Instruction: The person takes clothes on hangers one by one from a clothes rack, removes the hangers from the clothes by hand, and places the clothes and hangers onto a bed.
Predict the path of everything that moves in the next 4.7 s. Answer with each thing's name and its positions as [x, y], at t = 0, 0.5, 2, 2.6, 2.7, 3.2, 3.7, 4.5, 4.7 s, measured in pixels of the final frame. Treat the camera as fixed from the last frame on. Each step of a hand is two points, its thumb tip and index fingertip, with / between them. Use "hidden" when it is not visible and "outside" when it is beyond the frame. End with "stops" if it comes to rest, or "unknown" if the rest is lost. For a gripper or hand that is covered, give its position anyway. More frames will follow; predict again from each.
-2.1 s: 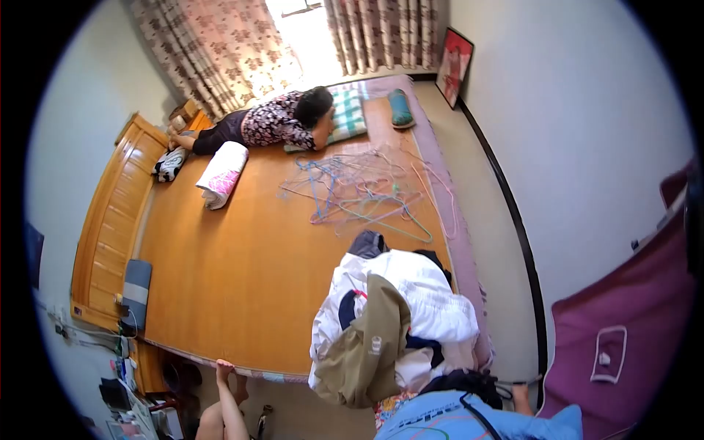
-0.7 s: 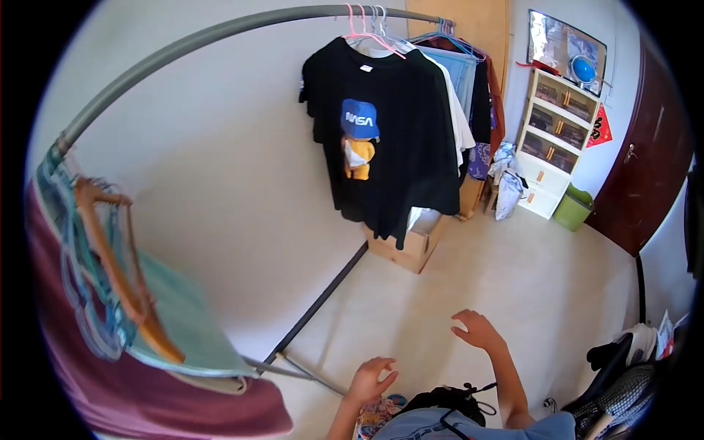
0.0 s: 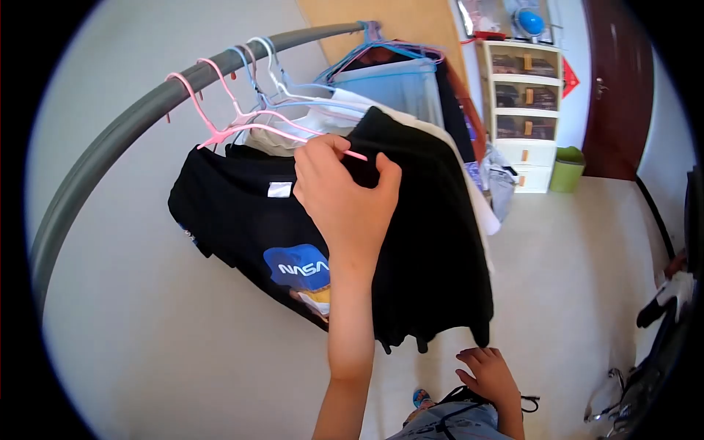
black NASA print T-shirt: [303, 242] [349, 251] outside hidden hidden hidden hidden hidden hidden
pink hanger: [248, 129] [262, 146] hidden hidden hidden hidden hidden hidden hidden
left hand: [380, 156]/[343, 147] [325, 156]/[325, 148] unknown
right hand: [459, 372]/[461, 357] [474, 300]/[467, 299] outside unknown

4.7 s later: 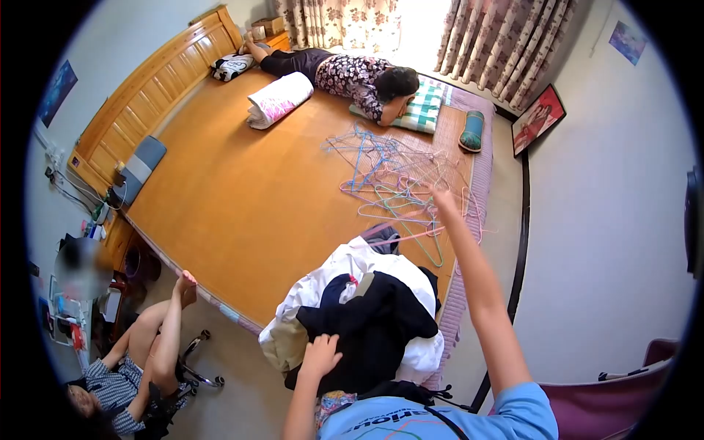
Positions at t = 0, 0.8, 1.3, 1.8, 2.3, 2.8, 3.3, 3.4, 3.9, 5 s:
black NASA print T-shirt: [368, 330] [350, 348] stops
left hand: [341, 354]/[336, 337] [321, 385]/[322, 377] unknown
right hand: [430, 184]/[427, 190] [423, 379]/[422, 382] unknown

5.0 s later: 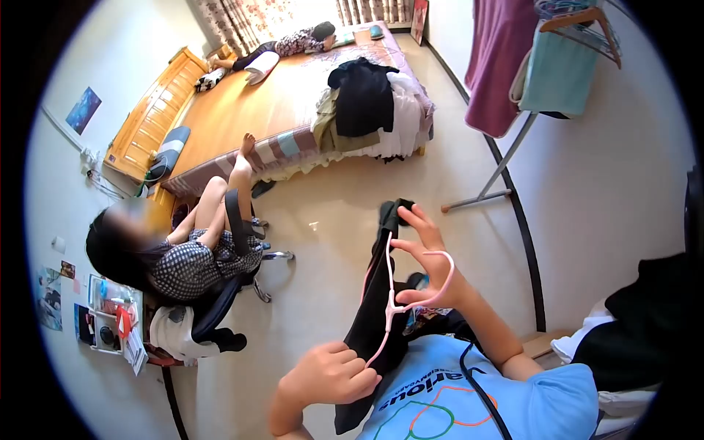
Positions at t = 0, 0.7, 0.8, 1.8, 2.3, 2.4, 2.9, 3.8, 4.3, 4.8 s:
dark green T-shirt: [372, 319] [336, 235] [339, 216] [340, 80] [372, 84] [372, 86] [367, 101] stops
light pink hanger: [391, 302] [332, 147] [333, 129] [342, 27] [371, 34] [372, 37] [363, 37] [350, 42] hidden hidden
left hand: [376, 374]/[353, 381] [314, 185]/[312, 184] [309, 167]/[314, 162] [314, 31]/[309, 28] [343, 41]/[343, 37] [345, 43]/[345, 40] [362, 47]/[360, 49] [341, 58]/[342, 58] [336, 73]/[332, 74] [354, 115]/[352, 122]
right hand: [393, 300]/[396, 243] [335, 122]/[343, 137] [336, 103]/[341, 116] [381, 14]/[376, 20] [401, 20]/[396, 24] [402, 24]/[398, 28] [392, 21]/[387, 23] [358, 54]/[360, 53] [344, 52]/[344, 56] [306, 86]/[302, 89]

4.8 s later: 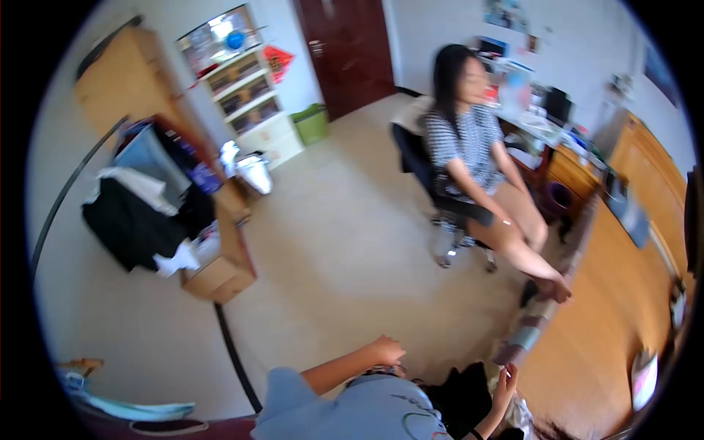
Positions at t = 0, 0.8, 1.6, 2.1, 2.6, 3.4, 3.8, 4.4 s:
black shorts: [132, 225] [132, 225] [127, 221] [108, 239] [147, 256] [310, 242] [311, 280] [398, 416]
light blue hanger: hidden [86, 184] [92, 176] [83, 189] [116, 191] [235, 201] [250, 260] [338, 424]
left hand: [396, 365]/[396, 357] [262, 301]/[261, 298] [99, 171]/[97, 181] [90, 191]/[90, 198] [124, 196]/[128, 199] [269, 187]/[268, 178] [290, 243]/[296, 233] outside/[432, 436]
right hand: [504, 371]/[509, 364] [324, 249]/[326, 249] [214, 200]/[215, 201] [195, 200]/[196, 205] [184, 200]/[186, 205] [231, 216]/[226, 230] [244, 284]/[251, 289] outside

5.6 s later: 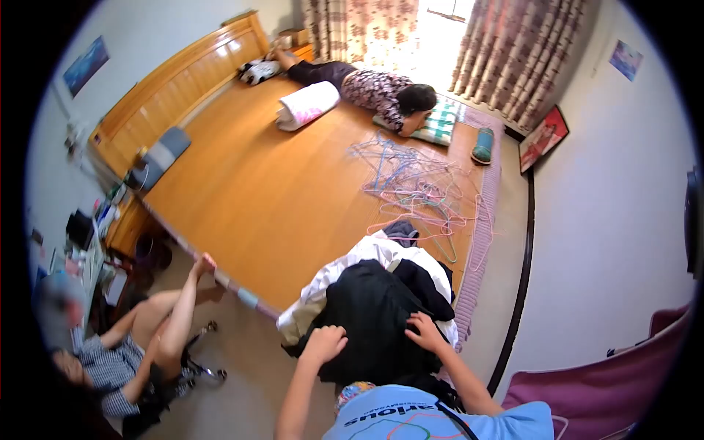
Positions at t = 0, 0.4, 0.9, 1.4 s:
black shorts: [368, 319] [359, 340] [359, 340] hidden
left hand: [346, 339]/[341, 336] [390, 413]/[384, 411] outside outside
right hand: [407, 332]/[410, 321] [446, 366]/[446, 360] [319, 439]/[316, 436] outside

